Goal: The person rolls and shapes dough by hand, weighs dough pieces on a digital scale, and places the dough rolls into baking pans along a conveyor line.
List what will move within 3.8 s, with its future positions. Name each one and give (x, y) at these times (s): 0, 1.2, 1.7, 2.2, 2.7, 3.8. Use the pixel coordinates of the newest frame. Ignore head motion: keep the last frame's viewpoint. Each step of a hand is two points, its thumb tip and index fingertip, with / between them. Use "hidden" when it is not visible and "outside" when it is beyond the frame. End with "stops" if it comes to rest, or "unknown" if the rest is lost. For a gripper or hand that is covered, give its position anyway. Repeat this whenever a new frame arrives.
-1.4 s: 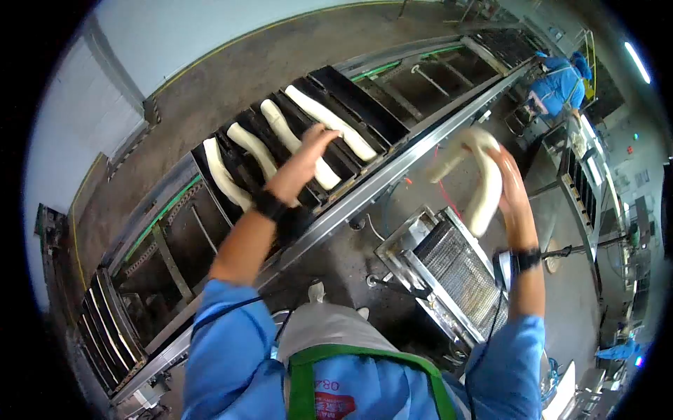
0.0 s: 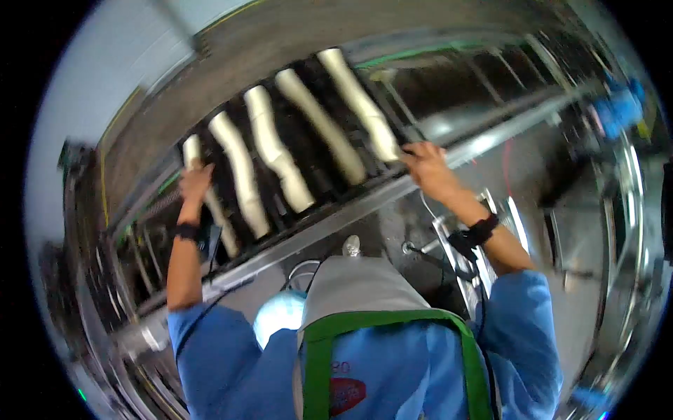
long white dough roll: hidden (518, 296) (522, 345) (462, 397) (451, 405) (451, 403)
left hand: (209, 168)/(195, 159) (505, 254)/(515, 253) (539, 318)/(548, 314) (498, 371)/(500, 369) (518, 325)/(518, 323) (508, 318)/(509, 315)
right hand: (415, 170)/(403, 155) (520, 311)/(524, 309) (498, 373)/(505, 370) (430, 415)/(433, 419) (470, 390)/(476, 395) (448, 407)/(446, 408)

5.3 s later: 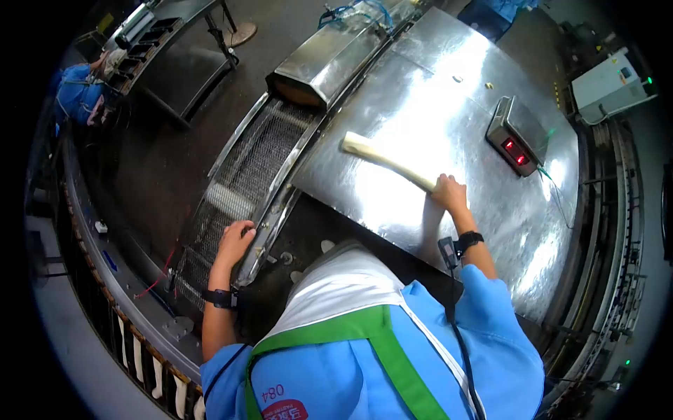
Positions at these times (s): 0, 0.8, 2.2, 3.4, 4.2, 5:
long white dough roll: (400, 168) (398, 166) (395, 161) (395, 155) (367, 186) (388, 167)
left hand: (252, 232)/(250, 225) (259, 222)/(257, 214) (272, 221)/(268, 212) (222, 272)/(219, 264) (201, 304)/(191, 291) (238, 276)/(211, 257)
right hand: (435, 191)/(442, 183) (437, 193)/(441, 184) (433, 183)/(438, 175) (416, 185)/(423, 172) (383, 225)/(395, 210) (397, 181)/(404, 161)

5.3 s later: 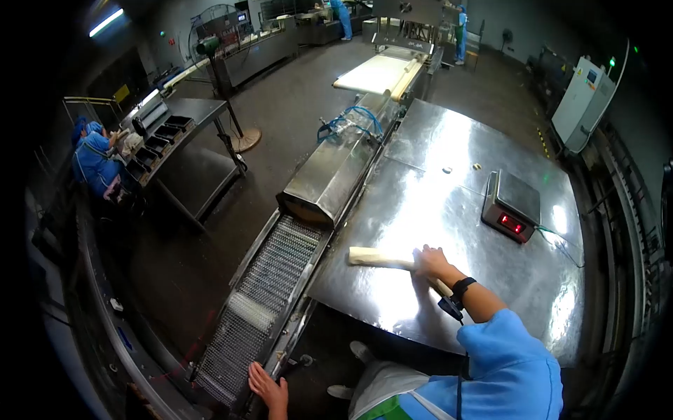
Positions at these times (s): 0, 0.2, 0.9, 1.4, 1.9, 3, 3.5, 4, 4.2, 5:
long white dough roll: (406, 261) (406, 266) (413, 268) (417, 270) (415, 269) (410, 265) (410, 266) (413, 274) (411, 273) (408, 269)
right hand: (415, 274)/(418, 256) (419, 281)/(423, 262) (431, 290)/(436, 270) (430, 289)/(434, 270) (431, 291)/(435, 269) (420, 277)/(423, 259) (419, 281)/(422, 258) (426, 295)/(428, 272) (424, 294)/(427, 271) (425, 290)/(427, 268)

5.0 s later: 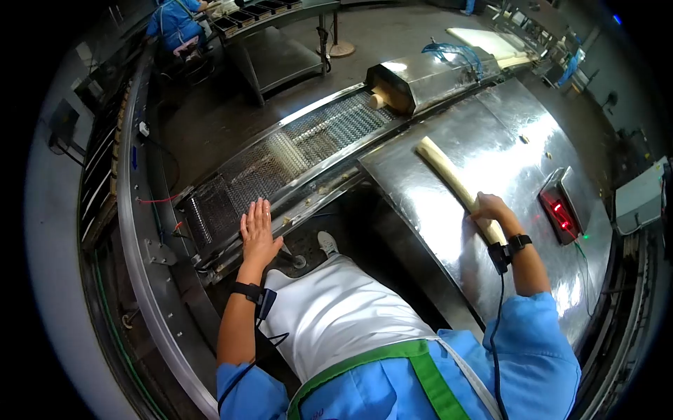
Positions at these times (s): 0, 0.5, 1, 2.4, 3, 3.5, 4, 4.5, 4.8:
long white dough roll: (463, 191) (464, 190) (463, 187) (468, 189) (464, 169) (462, 175) (465, 172) (454, 161) (450, 159)
long white dough roll: (376, 101) (376, 101) (376, 101) (388, 144) (412, 158) (444, 193) (454, 189) (451, 179) (445, 174)
long white dough roll: hidden hidden hidden hidden (389, 93) (389, 93) (345, 94) (278, 95) (155, 94)
right hand: (470, 219)/(479, 202) (473, 213)/(480, 203) (470, 217)/(482, 199) (476, 216)/(484, 197) (459, 191)/(468, 174) (492, 233)/(497, 212) (493, 224)/(490, 202) (483, 225)/(482, 198) (475, 221)/(477, 193)

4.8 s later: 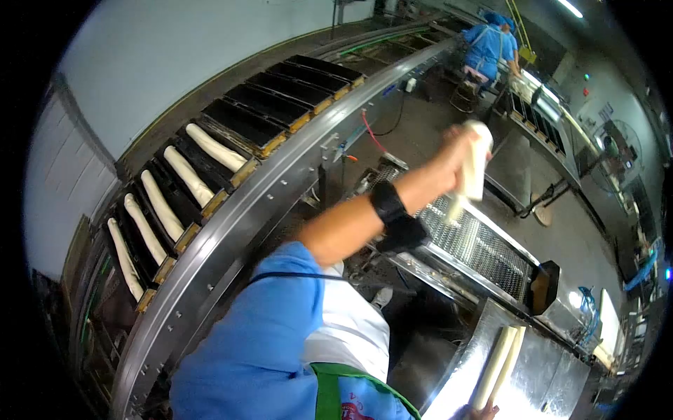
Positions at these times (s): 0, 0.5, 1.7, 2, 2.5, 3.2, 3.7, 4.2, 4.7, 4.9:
long white dough roll: (507, 367) (522, 349) (259, 110) (259, 110) (252, 118) (215, 151) stops
long white dough roll: (493, 367) (509, 348) (172, 198) stops
long white dough roll: (473, 157) (215, 127) (153, 199) stops
long white dough roll: hidden (524, 274) (492, 237) (486, 231) (466, 231) (299, 85) (238, 133) (238, 133) (245, 123) (237, 133)
long white dough roll: hidden hidden hidden hidden hidden hidden hidden (461, 232) (464, 228) (448, 192)
black five-slot baking pan: (282, 102) (282, 102) (262, 119) (263, 118) (257, 127) (218, 140) (206, 154) (222, 142) (227, 134) (227, 134)
left hand: (475, 135)/(479, 137) (242, 120)/(241, 120) (246, 167)/(242, 170) (246, 165)/(243, 169) (268, 131)/(271, 127) (238, 177)/(242, 161) (210, 171)/(207, 166) (222, 159)/(221, 152) (262, 144)/(262, 139) (259, 143)/(254, 143)
right hand: (469, 411)/(490, 399) (529, 354)/(536, 345) (394, 145)/(392, 135) (483, 242)/(487, 228) (465, 242)/(473, 231) (273, 72)/(278, 74) (389, 158)/(391, 149) (451, 243)/(455, 221) (456, 225)/(457, 205) (458, 190)/(463, 171)

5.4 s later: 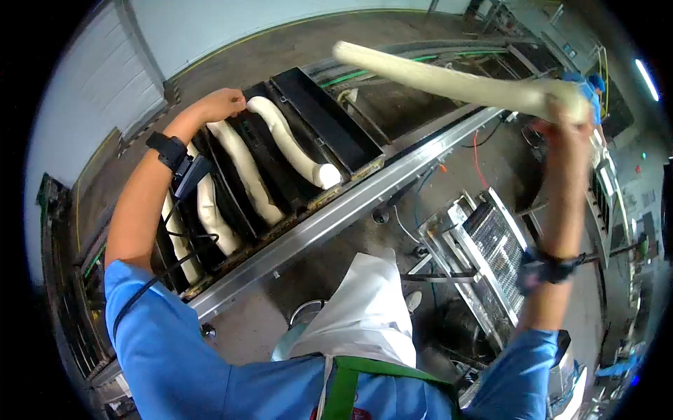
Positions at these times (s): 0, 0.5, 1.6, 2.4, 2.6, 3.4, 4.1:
long white dough roll: (289, 145) (288, 144) (293, 138) (286, 158) (286, 158) (286, 158) hidden
long white dough roll: (473, 88) (322, 119) (320, 114) (314, 118) (315, 117) (348, 158) hidden
long white dough roll: hidden (543, 292) (543, 292) (543, 292) (543, 292) (533, 255) (496, 407)
left hand: (244, 107)/(240, 109) (245, 159)/(241, 166) (284, 133)/(303, 123) (313, 120)/(311, 118) (299, 119)/(302, 118) (398, 106)/(394, 102) (518, 277)/(524, 272)
right hand: (552, 106)/(557, 97) (358, 153)/(358, 151) (354, 163)/(361, 157) (343, 161)/(344, 157) (367, 178)/(364, 159) (497, 212)/(508, 207) outside

